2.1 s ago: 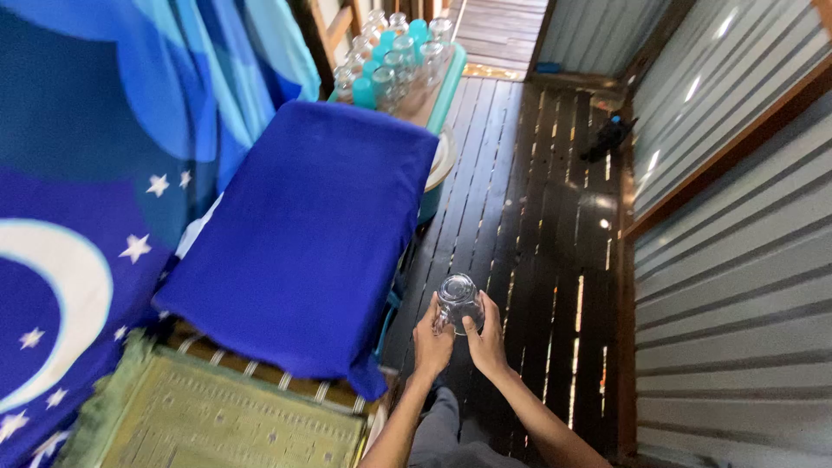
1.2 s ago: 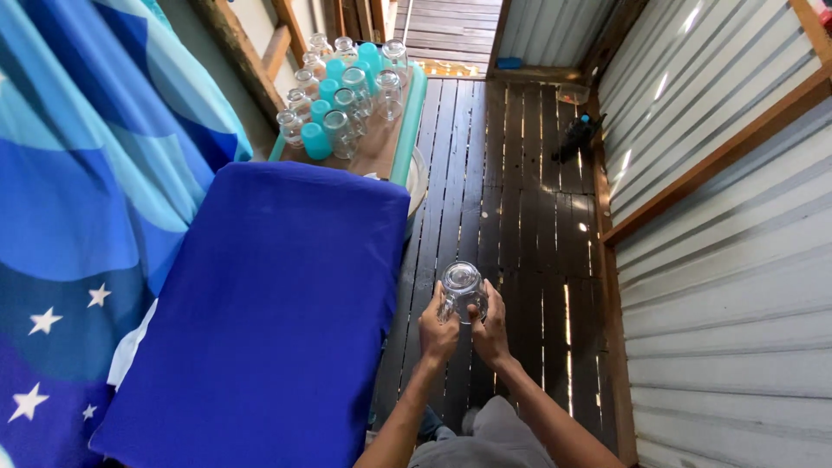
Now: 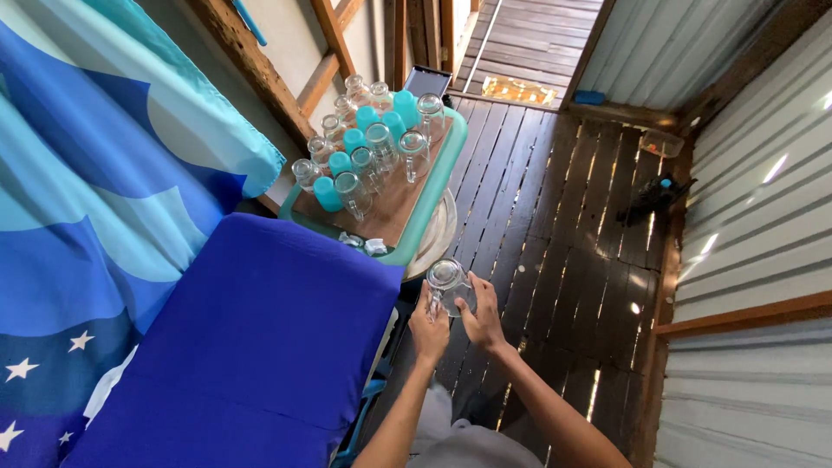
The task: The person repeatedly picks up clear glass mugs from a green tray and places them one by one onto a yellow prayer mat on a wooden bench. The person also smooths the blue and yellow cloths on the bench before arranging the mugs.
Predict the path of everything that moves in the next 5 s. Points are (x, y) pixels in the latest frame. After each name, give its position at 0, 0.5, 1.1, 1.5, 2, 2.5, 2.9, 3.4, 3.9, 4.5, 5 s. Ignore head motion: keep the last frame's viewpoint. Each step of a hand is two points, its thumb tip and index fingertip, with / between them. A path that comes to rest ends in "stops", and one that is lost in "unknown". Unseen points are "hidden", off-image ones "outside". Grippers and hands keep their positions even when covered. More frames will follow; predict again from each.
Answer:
clear glass mug with handle: (447, 285) (442, 224) (426, 195) (427, 189) (426, 185) (423, 185) (423, 185) (421, 186) (420, 186) (419, 202) (419, 202)
left hand: (441, 309)/(425, 283) (437, 240)/(421, 219) (425, 213)/(411, 190) (424, 204)/(411, 180) (425, 199)/(409, 176) (423, 201)/(407, 177) (423, 199)/(405, 178) (420, 201)/(403, 179) (419, 201)/(401, 179) (408, 199)/(386, 178) (360, 259)/(350, 248)
right hand: (459, 301)/(472, 274) (451, 235)/(463, 210) (436, 203)/(443, 183) (435, 196)/(439, 175) (434, 191)/(436, 169) (431, 193)/(439, 160) (431, 193)/(436, 163) (432, 190)/(432, 171) (431, 189)/(430, 171) (425, 180)/(422, 168) (373, 247)/(357, 235)

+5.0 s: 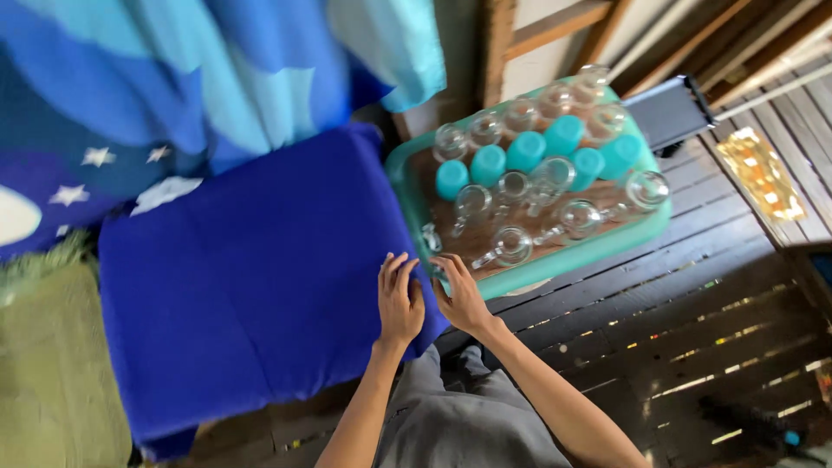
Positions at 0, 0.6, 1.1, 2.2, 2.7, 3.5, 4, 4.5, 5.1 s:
left hand: (414, 280)/(415, 261) (364, 335)/(357, 303) (362, 337)/(355, 306) (335, 303)/(317, 274) (325, 259)/(306, 234) (308, 239)/(288, 219) (225, 241)/(209, 220) (162, 245)/(138, 229) (159, 285)/(125, 277)
right hand: (435, 282)/(431, 258) (374, 342)/(368, 310) (367, 351)/(364, 318) (361, 309)/(369, 273) (362, 238)/(373, 202) (318, 198)/(317, 165) (290, 220)/(284, 190) (255, 239)/(257, 209) (242, 281)/(242, 250)

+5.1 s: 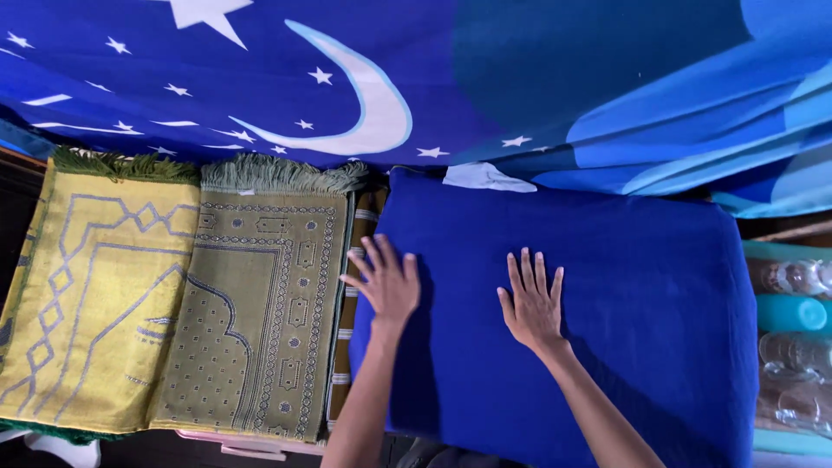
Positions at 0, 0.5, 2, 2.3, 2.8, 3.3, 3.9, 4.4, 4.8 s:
left hand: (412, 256)/(380, 233) (438, 302)/(417, 273) (479, 407)/(461, 374) (454, 406)/(443, 374) (443, 403)/(432, 372) (387, 399)/(355, 374) (359, 416)/(333, 394) (297, 430)/(270, 413) (296, 420)/(285, 396)
right hand: (502, 290)/(512, 256) (501, 322)/(510, 288) (511, 414)/(516, 375) (508, 411)/(507, 376) (506, 410)/(507, 375) (467, 416)/(466, 379) (415, 428)/(407, 388) (316, 436)/(301, 403) (315, 403)/(314, 371)

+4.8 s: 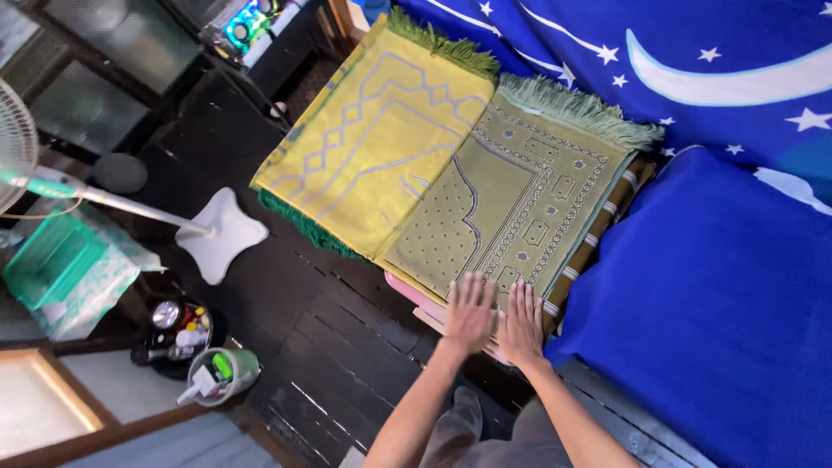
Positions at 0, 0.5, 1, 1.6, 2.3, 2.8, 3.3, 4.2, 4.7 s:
left hand: (496, 315)/(494, 289) (491, 298)/(493, 266) (503, 269)/(507, 242) (522, 209)/(533, 181) (530, 114)/(533, 90) (513, 113)/(516, 92) (489, 170)/(495, 146) (429, 219)/(435, 191) (377, 216)/(382, 191)
right hand: (501, 313)/(516, 285) (503, 300)/(521, 275) (513, 274)/(533, 249) (526, 228)/(546, 205) (547, 171)/(571, 147) (545, 174)/(565, 149) (500, 206)/(527, 190) (435, 234)/(460, 218) (383, 229)/(396, 204)

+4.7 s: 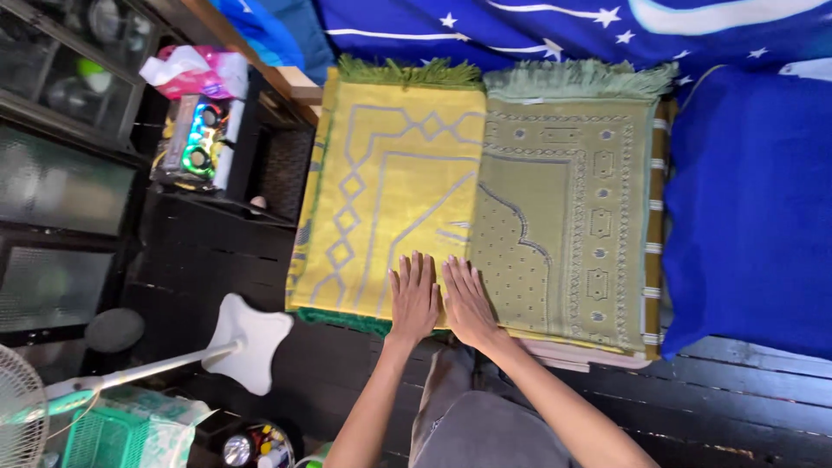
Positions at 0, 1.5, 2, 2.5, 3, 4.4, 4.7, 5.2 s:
left hand: (435, 287)/(426, 257) (354, 207)/(343, 181) (367, 149)/(352, 121) (364, 110)/(354, 81) (372, 119)/(360, 95) (350, 241)/(339, 214) (382, 271)/(378, 244) (367, 289)/(364, 257)
right hand: (447, 297)/(448, 264) (422, 227)/(433, 198) (426, 196)/(436, 167) (421, 144)/(431, 115) (424, 142)/(434, 115) (403, 248)/(417, 221) (399, 256)/(413, 230) (393, 279)/(407, 250)

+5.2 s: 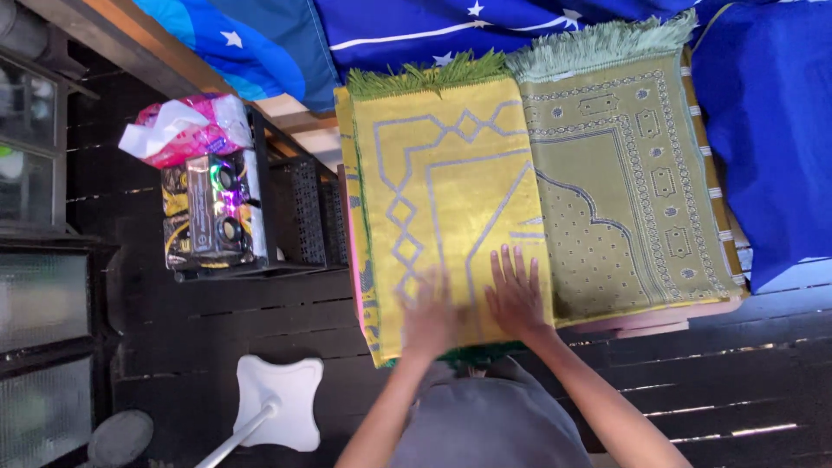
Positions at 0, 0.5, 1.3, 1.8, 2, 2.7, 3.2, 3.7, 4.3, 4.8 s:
left hand: (459, 307)/(443, 274) (485, 315)/(468, 281) (617, 320)/(622, 281) (683, 322)/(703, 299) (735, 328)/(754, 309) outside outside outside outside outside
right hand: (487, 290)/(495, 254) (517, 312)/(513, 279) (609, 313)/(629, 291) (697, 334)/(716, 319) (741, 338)/(762, 329) outside outside outside outside outside

